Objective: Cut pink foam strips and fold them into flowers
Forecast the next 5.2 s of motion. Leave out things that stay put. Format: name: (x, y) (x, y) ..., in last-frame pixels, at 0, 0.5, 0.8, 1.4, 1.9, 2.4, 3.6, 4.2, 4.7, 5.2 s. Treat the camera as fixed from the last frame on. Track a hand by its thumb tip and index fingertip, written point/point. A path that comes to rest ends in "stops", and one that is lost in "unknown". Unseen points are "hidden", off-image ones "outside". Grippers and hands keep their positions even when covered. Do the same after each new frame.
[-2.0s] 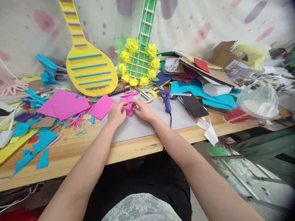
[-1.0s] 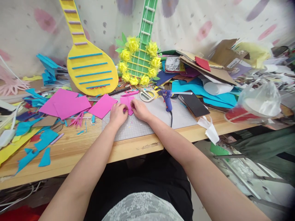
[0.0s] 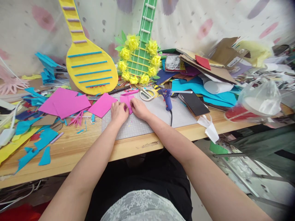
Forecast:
left hand: (128, 108)/(127, 109) (130, 109)/(127, 107) (130, 109)/(129, 109) (130, 110)/(128, 108) (131, 112)/(128, 109) (132, 112)/(128, 109) (127, 110)/(128, 109) (127, 110)/(128, 108) (118, 110)/(126, 107) (118, 101)/(124, 95)
right hand: (133, 106)/(130, 106) (132, 106)/(128, 106) (132, 106)/(128, 106) (131, 106)/(128, 106) (131, 109)/(129, 102) (138, 103)/(134, 96) (129, 111)/(129, 105) (128, 114)/(128, 106) (128, 113)/(128, 105) (140, 101)/(138, 96)

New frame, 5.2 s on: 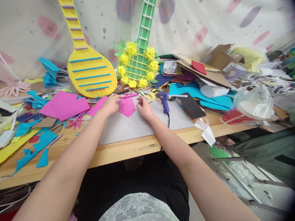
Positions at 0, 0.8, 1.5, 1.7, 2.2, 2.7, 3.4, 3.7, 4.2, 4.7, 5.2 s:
left hand: (117, 104)/(123, 99) (122, 103)/(125, 101) (122, 108)/(118, 99) (116, 109)/(117, 102) (122, 110)/(122, 108) (122, 113)/(123, 113) (122, 114)/(124, 113) (125, 111)/(123, 112) (126, 111)/(126, 110) stops
right hand: (138, 105)/(136, 100) (141, 103)/(140, 97) (132, 106)/(129, 107) (132, 108)/(128, 111) (129, 114)/(128, 115) (128, 110)/(128, 106) (128, 109)/(128, 107) (128, 109)/(128, 107) (128, 109)/(129, 106) (132, 109)/(130, 104) (131, 110)/(131, 104)

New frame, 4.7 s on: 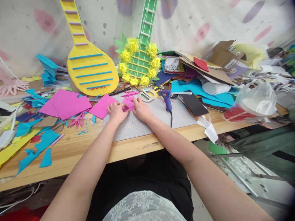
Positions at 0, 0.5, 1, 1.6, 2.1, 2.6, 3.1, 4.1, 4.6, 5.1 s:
left hand: (129, 110)/(128, 108) (130, 109)/(128, 108) (119, 110)/(124, 106) (132, 114)/(131, 105) (132, 109)/(129, 99) (129, 109)/(132, 102) (131, 107)/(131, 102) (130, 108)/(131, 103) (130, 107)/(131, 105) (132, 108)/(131, 108)
right hand: (134, 107)/(132, 102) (133, 107)/(133, 101) (138, 105)/(134, 100) (141, 103)/(139, 96) (136, 108)/(133, 103) (141, 110)/(133, 106) (138, 108)/(135, 105) (134, 109)/(134, 106) (134, 109)/(133, 107) (136, 107)/(133, 107)

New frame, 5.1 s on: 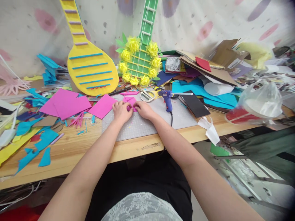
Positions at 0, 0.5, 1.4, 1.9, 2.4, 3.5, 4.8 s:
left hand: (132, 108)/(131, 108) (137, 110)/(131, 107) (126, 110)/(131, 107) (123, 109)/(126, 102) (123, 108)/(125, 98) (125, 106)/(124, 103) (126, 106)/(129, 106)

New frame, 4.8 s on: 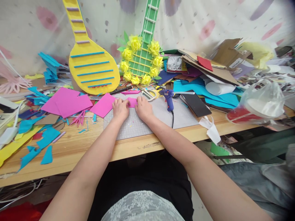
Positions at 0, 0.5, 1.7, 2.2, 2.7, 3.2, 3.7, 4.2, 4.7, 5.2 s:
small pink foam sheet: (132, 103) (133, 102) (132, 103) (132, 106) (133, 108) (128, 106) (125, 103) (131, 105) stops
left hand: (127, 105)/(130, 105) (133, 106)/(130, 105) (126, 99)/(124, 92) (134, 101)/(131, 101) (137, 100)/(139, 99) (121, 101)/(124, 98) (122, 105)/(124, 101) (123, 109)/(126, 103) (124, 108)/(127, 105) (127, 107)/(126, 104)
right hand: (138, 103)/(137, 101) (136, 105)/(138, 100) (141, 105)/(140, 100) (142, 104)/(142, 98) (146, 102)/(145, 97) (138, 104)/(137, 97) (130, 108)/(126, 104) (141, 107)/(135, 105) (142, 107)/(137, 104) (137, 106)/(137, 103)

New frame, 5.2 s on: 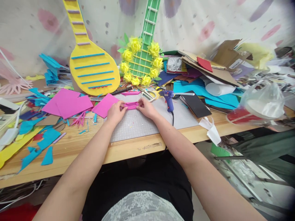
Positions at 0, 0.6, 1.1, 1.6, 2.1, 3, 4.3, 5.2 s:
left hand: (127, 108)/(126, 105) (127, 107)/(125, 102) (126, 107)/(124, 102) (127, 106)/(129, 107) (130, 107)/(128, 107) (124, 109)/(129, 107) (131, 106)/(130, 106) (131, 111)/(132, 110)

